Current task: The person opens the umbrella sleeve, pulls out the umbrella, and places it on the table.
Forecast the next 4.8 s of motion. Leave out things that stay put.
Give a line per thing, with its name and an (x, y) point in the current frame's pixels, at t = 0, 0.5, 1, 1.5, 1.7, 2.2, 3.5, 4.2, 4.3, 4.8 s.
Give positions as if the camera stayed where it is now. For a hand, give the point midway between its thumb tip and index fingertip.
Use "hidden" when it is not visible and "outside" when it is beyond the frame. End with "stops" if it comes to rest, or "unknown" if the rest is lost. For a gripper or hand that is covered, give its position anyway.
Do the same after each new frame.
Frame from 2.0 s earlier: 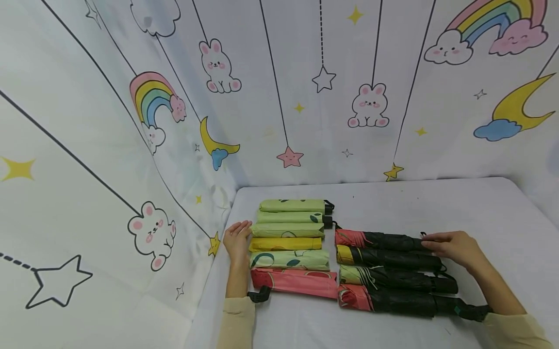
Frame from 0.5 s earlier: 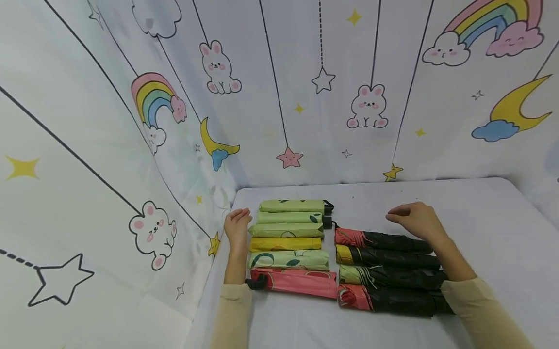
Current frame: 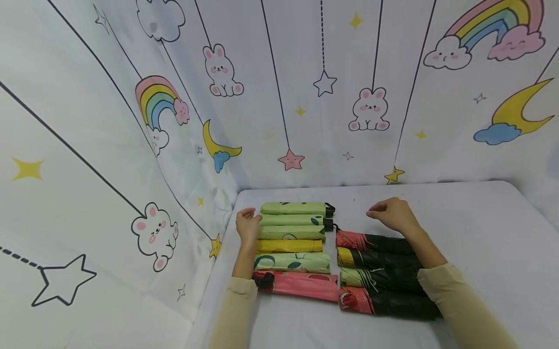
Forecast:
right hand: (372, 213) (355, 217) (338, 220) (331, 222) (331, 223) (332, 225) (328, 213) (329, 212) (329, 211) (335, 210)

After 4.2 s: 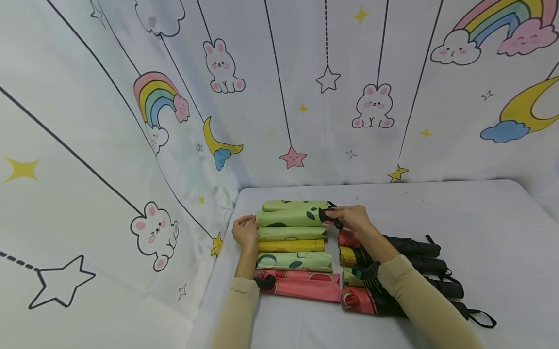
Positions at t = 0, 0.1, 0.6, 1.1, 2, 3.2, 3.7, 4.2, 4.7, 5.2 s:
black folded umbrella with yellow tip: (325, 214) (325, 215) (328, 213) (330, 213) (335, 213) (342, 212) (346, 211) (350, 212) (353, 211) (357, 211)
right hand: (331, 211) (332, 210) (338, 209) (342, 210) (352, 209) (365, 208) (372, 208) (377, 208) (385, 208) (391, 209)

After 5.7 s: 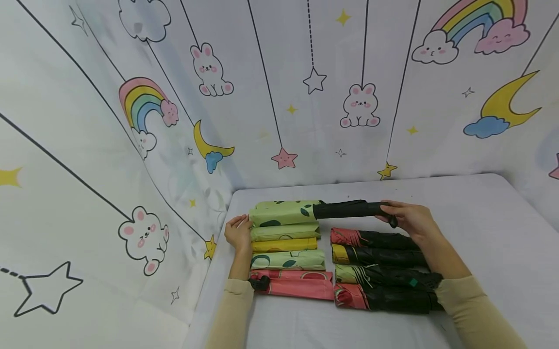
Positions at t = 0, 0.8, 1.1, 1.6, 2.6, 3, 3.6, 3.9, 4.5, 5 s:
black folded umbrella with yellow tip: (350, 209) (354, 211) (356, 211) (360, 214) (369, 219) stops
right hand: (385, 205) (396, 207) (401, 208) (409, 211) (417, 219) (415, 221) (419, 222) (420, 223) (418, 217) (395, 211)

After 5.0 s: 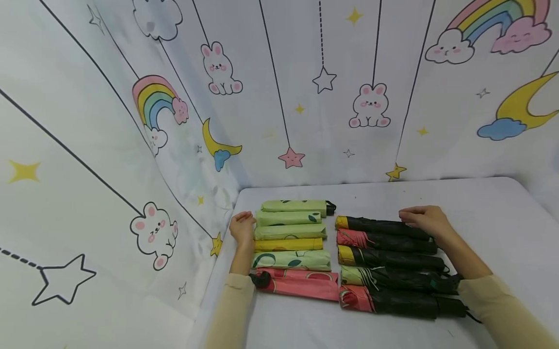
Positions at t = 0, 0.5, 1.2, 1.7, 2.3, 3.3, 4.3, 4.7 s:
left hand: (252, 215) (253, 210) (257, 204) (260, 203) (263, 206) (264, 209) stops
right hand: (404, 213) (379, 206) (358, 202) (348, 204) (338, 205) (335, 210) (329, 202) (330, 199)

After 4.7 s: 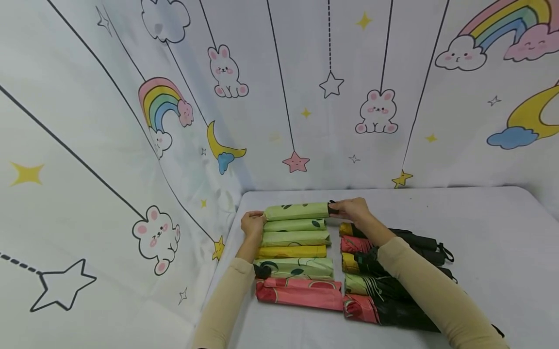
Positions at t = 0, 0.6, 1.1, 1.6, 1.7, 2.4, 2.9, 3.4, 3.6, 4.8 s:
black folded umbrella with yellow-red tip: (332, 208) (332, 207) (333, 207) (336, 207) (337, 207) (342, 208) (345, 209) (349, 209) (350, 209) (356, 209)
right hand: (334, 205) (339, 203) (343, 203) (349, 203) (350, 203) (361, 203) (365, 204) (371, 204) (374, 204) (385, 203)

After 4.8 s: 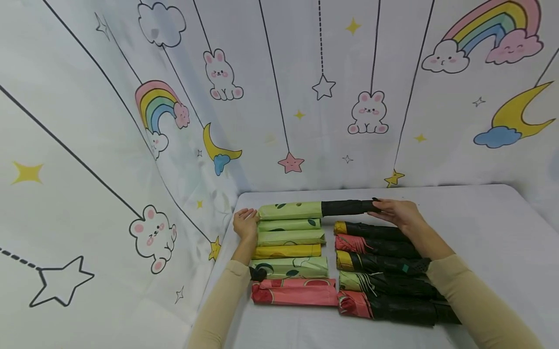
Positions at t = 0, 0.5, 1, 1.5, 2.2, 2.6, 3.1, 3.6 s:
black folded umbrella with yellow-red tip: (349, 207) (353, 208) (359, 210) (364, 210) (373, 215) (375, 216) (377, 218) (378, 220)
right hand: (377, 201) (385, 202) (394, 204) (406, 206) (416, 211) (415, 213) stops

